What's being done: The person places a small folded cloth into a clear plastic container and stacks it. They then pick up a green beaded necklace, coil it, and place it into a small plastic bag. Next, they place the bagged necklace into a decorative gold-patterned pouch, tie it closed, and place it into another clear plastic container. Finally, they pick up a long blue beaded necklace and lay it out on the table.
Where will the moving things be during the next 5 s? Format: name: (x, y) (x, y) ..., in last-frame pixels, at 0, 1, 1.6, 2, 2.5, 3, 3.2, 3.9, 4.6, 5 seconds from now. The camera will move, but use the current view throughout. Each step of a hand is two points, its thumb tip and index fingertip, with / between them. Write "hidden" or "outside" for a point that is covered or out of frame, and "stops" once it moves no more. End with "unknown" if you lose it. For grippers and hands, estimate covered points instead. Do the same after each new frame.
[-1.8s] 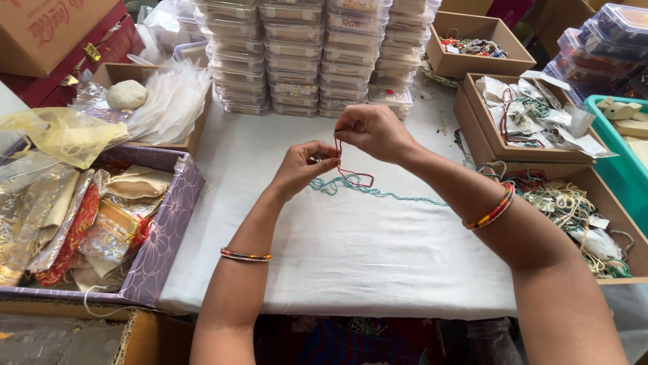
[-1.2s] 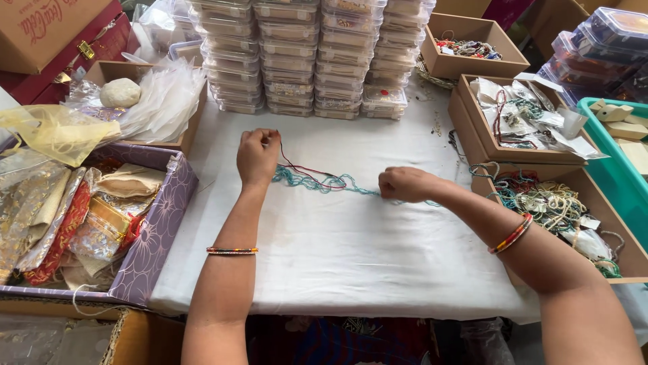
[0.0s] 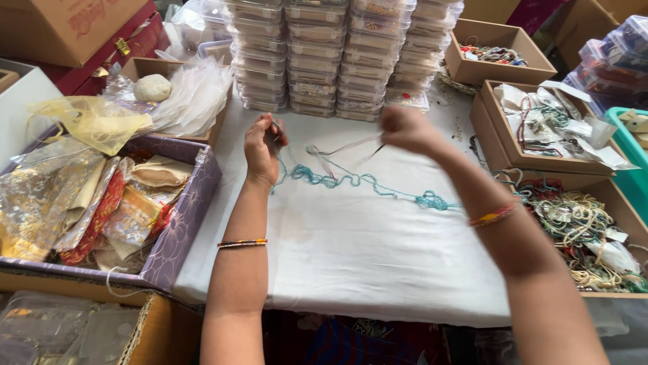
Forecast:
long blue beaded necklace: (370, 182) (355, 191) (343, 164) (338, 174) (348, 175) (316, 131) (307, 132) (325, 133) (394, 149) (394, 149)
blue beaded strand: (314, 177) (314, 177) (314, 177) (314, 177) (314, 177) (314, 177) (314, 177) (314, 177) (310, 183) (326, 184)
left hand: (267, 116)/(271, 128) (310, 152)/(302, 146) (320, 152)/(324, 152) (323, 158)/(327, 163) (340, 163)/(340, 158) (250, 110)/(247, 111) (198, 110)/(194, 113) (198, 114)/(199, 118) (259, 171)/(259, 164) (318, 171)/(318, 167)
right hand: (386, 141)/(387, 131) (378, 167)/(379, 167) (354, 157)/(354, 154) (336, 167)/(336, 159) (343, 160)/(344, 148) (353, 156)/(351, 154) (382, 146)/(379, 144) (424, 129)/(434, 136) (346, 174)/(346, 167) (337, 177)/(335, 163)

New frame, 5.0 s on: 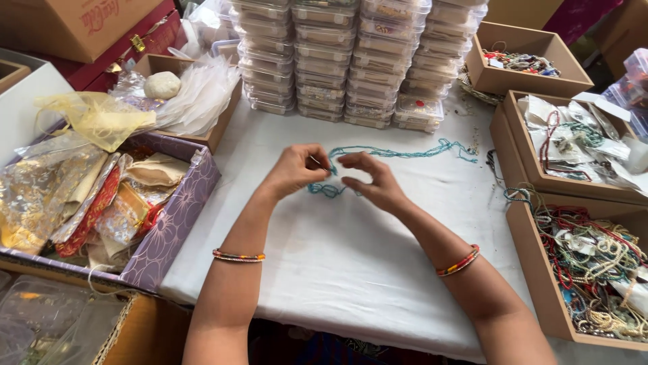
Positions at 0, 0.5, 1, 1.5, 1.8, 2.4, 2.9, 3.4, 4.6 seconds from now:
long blue beaded necklace: (385, 153) (385, 153) (385, 153) (385, 153) (395, 158) (361, 129) (353, 156) (360, 150) (382, 157)
blue beaded strand: (326, 188) (342, 183) (339, 184) (341, 187) (361, 150) (343, 130) (340, 157) (345, 152) (370, 157)
left hand: (325, 172)/(325, 167) (344, 176)/(346, 165) (342, 165)/(344, 160) (341, 159)/(346, 156) (272, 119)/(271, 114) (240, 117)/(237, 121) (251, 148)/(240, 145) (302, 151)/(279, 129) (288, 148)/(271, 130)
right hand: (344, 179)/(344, 164) (354, 167)/(350, 164) (351, 170)/(346, 167) (347, 176)/(335, 166) (388, 164)/(380, 165) (461, 131)/(460, 136) (445, 146)/(457, 153) (367, 169)/(376, 140) (325, 177)/(327, 144)

